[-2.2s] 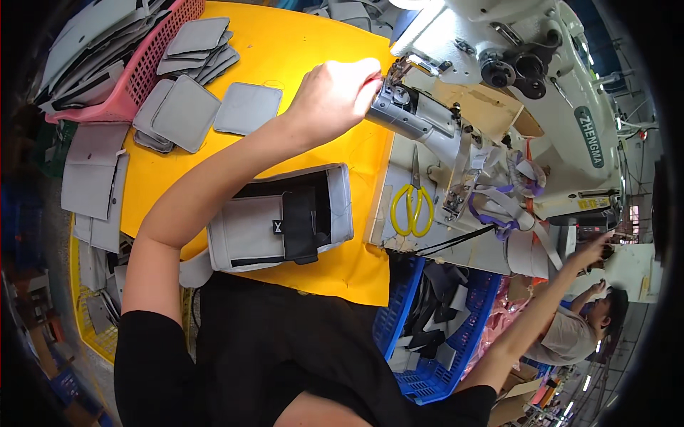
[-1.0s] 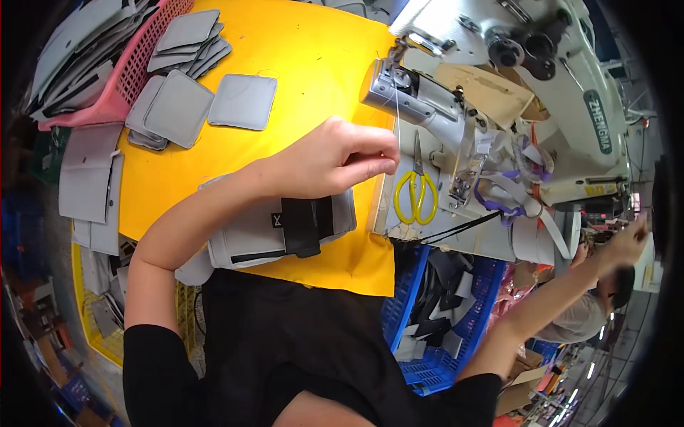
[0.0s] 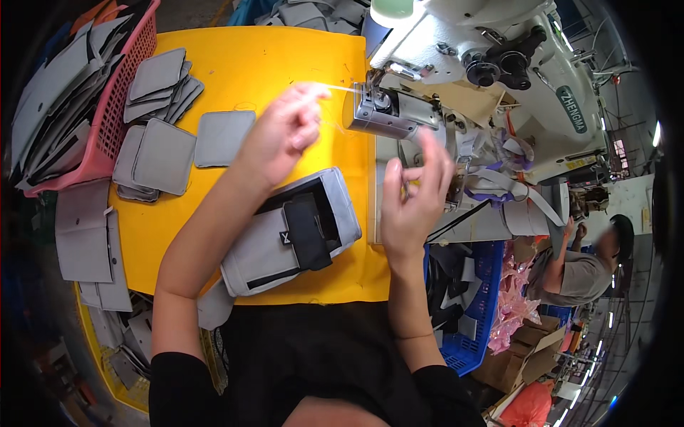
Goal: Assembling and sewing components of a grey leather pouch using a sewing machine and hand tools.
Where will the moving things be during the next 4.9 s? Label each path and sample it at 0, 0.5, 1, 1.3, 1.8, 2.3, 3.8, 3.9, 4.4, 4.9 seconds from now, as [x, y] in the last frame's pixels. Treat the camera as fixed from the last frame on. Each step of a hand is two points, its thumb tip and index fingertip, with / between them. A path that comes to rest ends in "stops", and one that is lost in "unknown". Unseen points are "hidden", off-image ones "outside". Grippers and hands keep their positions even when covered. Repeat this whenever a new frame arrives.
grey leather pouch with black flap: [289, 232] [289, 232] [289, 232] [289, 232] [289, 232] [296, 239] [271, 308] [265, 309] [271, 306] [285, 293]
small black thread snips: hidden hidden [414, 162] [403, 138] [392, 124] [413, 153] [419, 162] stops
white sewing thread: [342, 89] [277, 94] hidden hidden hidden hidden hidden hidden hidden hidden
left hand: [310, 93]/[324, 96] [190, 116]/[193, 120] [271, 101]/[272, 83] [371, 117]/[351, 87] [251, 110]/[248, 114] [289, 193]/[303, 173] [203, 267]/[188, 261] [198, 263]/[186, 257] [209, 260]/[200, 255] [276, 223]/[285, 208]
right hand: [391, 170]/[407, 141] [393, 154]/[414, 121] [436, 182]/[433, 154] [411, 150]/[408, 129] [387, 133]/[396, 120] [392, 173]/[401, 159] [332, 289]/[325, 285] [326, 296]/[320, 291] [330, 290]/[327, 279] [302, 253]/[306, 218]

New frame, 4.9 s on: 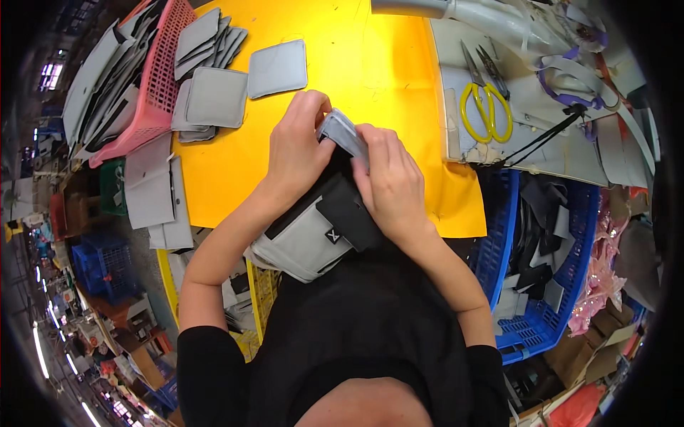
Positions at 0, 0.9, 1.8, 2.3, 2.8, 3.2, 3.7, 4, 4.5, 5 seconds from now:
grey leather pouch with black flap: [326, 208] [328, 240] [345, 229] [344, 235] [331, 237] [346, 227] [345, 221] [333, 205] [301, 219] [303, 215]
left hand: [328, 137]/[334, 118] [344, 196]/[355, 187] [358, 161]/[357, 166] [358, 163]/[360, 169] [360, 165]/[363, 173] [358, 177]/[359, 160] [342, 171]/[345, 153] [296, 166]/[293, 159] [282, 170]/[269, 161] [288, 163]/[284, 159]
right hand: [359, 170]/[357, 125] [384, 171]/[383, 165] [330, 289]/[334, 284] [332, 276]/[337, 274] [376, 203]/[383, 186] [380, 175]/[394, 165] [377, 173]/[385, 162] [336, 245]/[321, 221] [296, 301]/[279, 287] [293, 285]/[278, 273]

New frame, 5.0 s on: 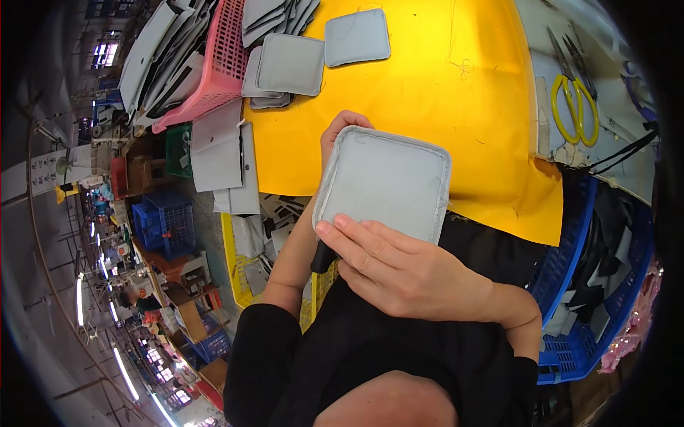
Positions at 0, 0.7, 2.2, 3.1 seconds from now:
grey leather pouch with black flap: [383, 194] [373, 189] [361, 166] [367, 119]
left hand: [370, 137]/[366, 132] [369, 140]/[374, 133] [298, 148]/[317, 138] [314, 154]/[330, 141]
right hand: [364, 270]/[350, 255] [350, 256]/[347, 249] [450, 201]/[445, 169] [447, 81]/[442, 62]

